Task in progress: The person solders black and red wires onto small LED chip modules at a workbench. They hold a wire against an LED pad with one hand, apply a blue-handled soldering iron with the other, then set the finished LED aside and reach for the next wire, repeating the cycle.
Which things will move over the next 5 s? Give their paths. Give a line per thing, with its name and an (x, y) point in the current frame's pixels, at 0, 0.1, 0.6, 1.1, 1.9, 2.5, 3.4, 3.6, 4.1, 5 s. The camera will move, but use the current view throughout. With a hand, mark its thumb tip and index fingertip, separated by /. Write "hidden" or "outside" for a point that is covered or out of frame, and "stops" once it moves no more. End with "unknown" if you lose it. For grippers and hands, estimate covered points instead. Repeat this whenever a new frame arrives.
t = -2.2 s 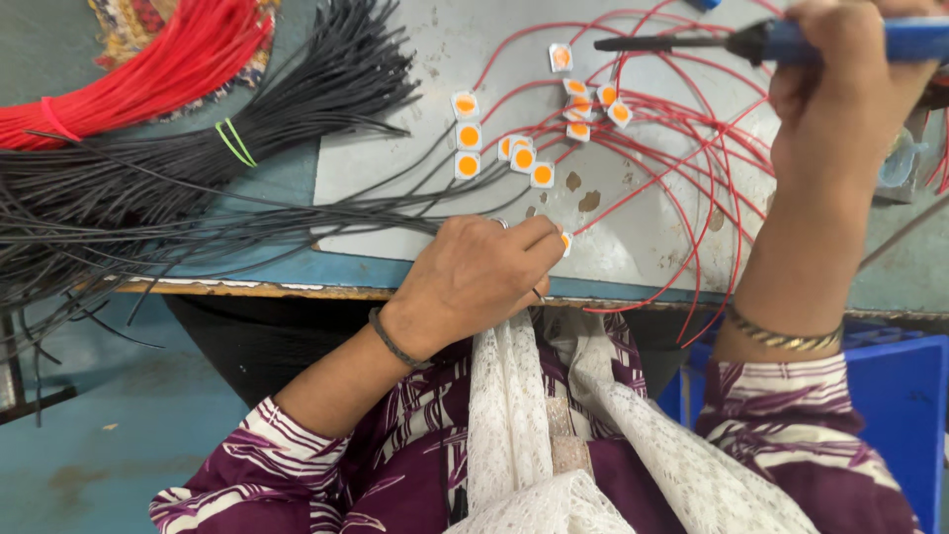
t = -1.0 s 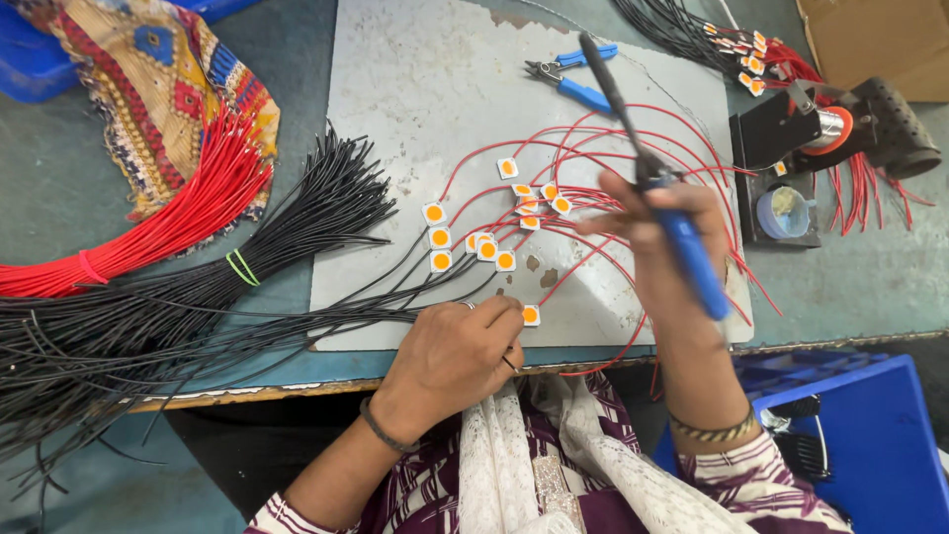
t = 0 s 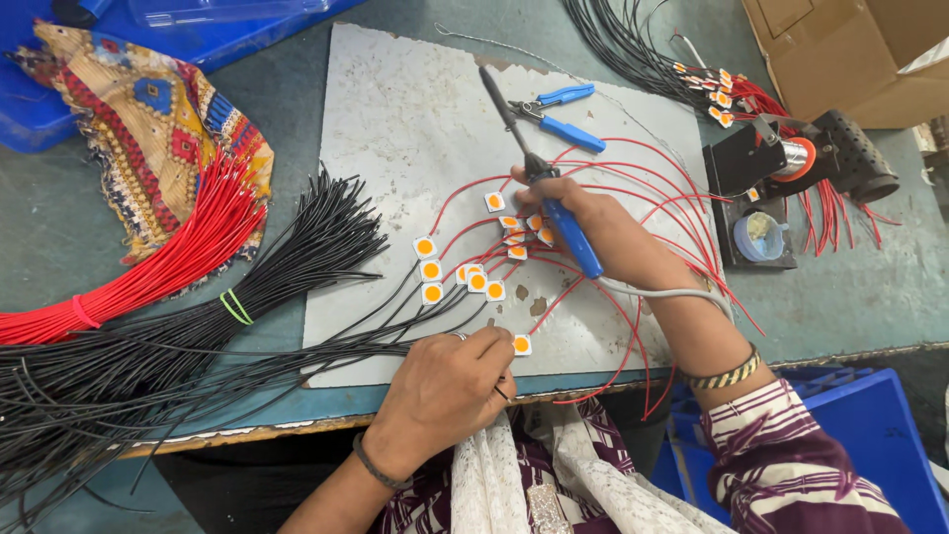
blue-handled soldering iron: (543, 175) (545, 169) (559, 155) (561, 260) (542, 301) (539, 302) (663, 357) (641, 359) (637, 365) (636, 365)
LED chip with red wire: (522, 344) (522, 344) (522, 344) (522, 344) (507, 335) stops
LED chip with red wire: (546, 236) (543, 235) (536, 212) (545, 325) hidden hidden (561, 329) stops
LED chip with red wire: (535, 223) (535, 221) (540, 200) (541, 304) hidden hidden (553, 316) stops
single black wire: (501, 393) (501, 393) (500, 389) (414, 312) (485, 390) (481, 400) (485, 396) (487, 395) stops
left hand: (509, 378)/(499, 362) (507, 374)/(499, 362) (501, 364)/(496, 354) (436, 303)/(435, 281) (481, 373)/(478, 361) (482, 364)/(473, 359) (480, 361)/(477, 349) stops
right hand: (541, 238)/(536, 194) (542, 233)/(534, 196) (554, 205)/(544, 175) (558, 306)/(552, 287) (512, 343)/(534, 320) (514, 347)/(531, 320) (692, 355)/(686, 339) (653, 357)/(647, 349) (627, 367)/(628, 351) (621, 367)/(616, 349)

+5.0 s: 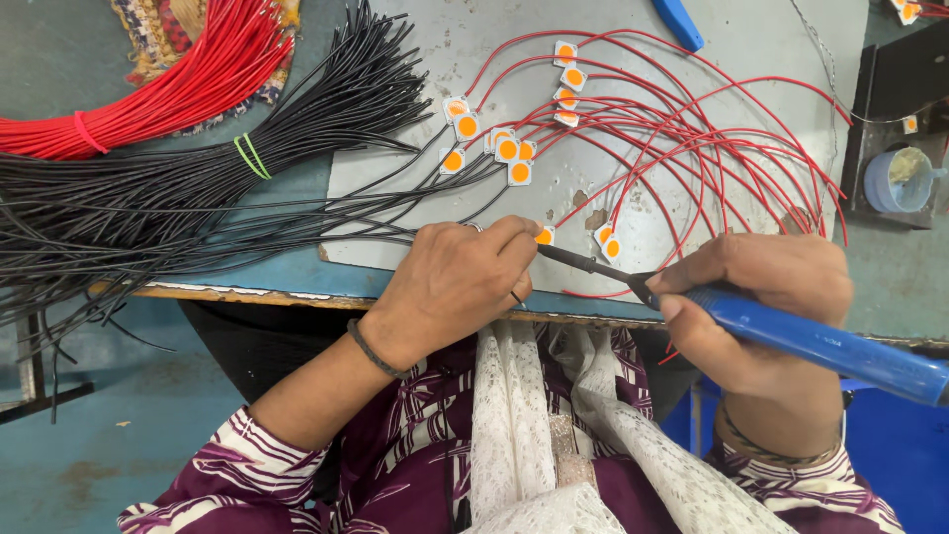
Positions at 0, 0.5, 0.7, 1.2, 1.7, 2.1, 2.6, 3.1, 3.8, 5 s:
blue-handled soldering iron: (694, 303) (700, 219) (639, 215) (623, 186) (611, 187) (591, 199) (726, 252) (707, 310) (703, 304) (686, 325)
LED chip with red wire: (544, 236) (534, 208) (534, 193) stops
LED chip with red wire: (611, 249) (611, 249) (611, 249) (610, 235) (571, 236) (552, 244) stops
single black wire: (517, 298) (502, 232) (509, 220) stops
single black wire: hidden hidden (489, 227) (506, 237) (527, 261) (383, 231) (389, 229) stops
left hand: (518, 267)/(516, 252) (503, 239)/(495, 225) (494, 241)/(491, 221) (505, 247)/(521, 206) (519, 273)/(518, 264) (529, 270)/(523, 258) (530, 264)/(534, 247) stops
right hand: (674, 301)/(674, 281) (665, 265)/(687, 227) (614, 268)/(629, 232) (571, 243)/(600, 210) (587, 246)/(599, 211) (561, 251)/(579, 222) (754, 321)/(759, 256) (720, 320)/(716, 308) (681, 306)/(679, 293) (665, 326)/(669, 317)

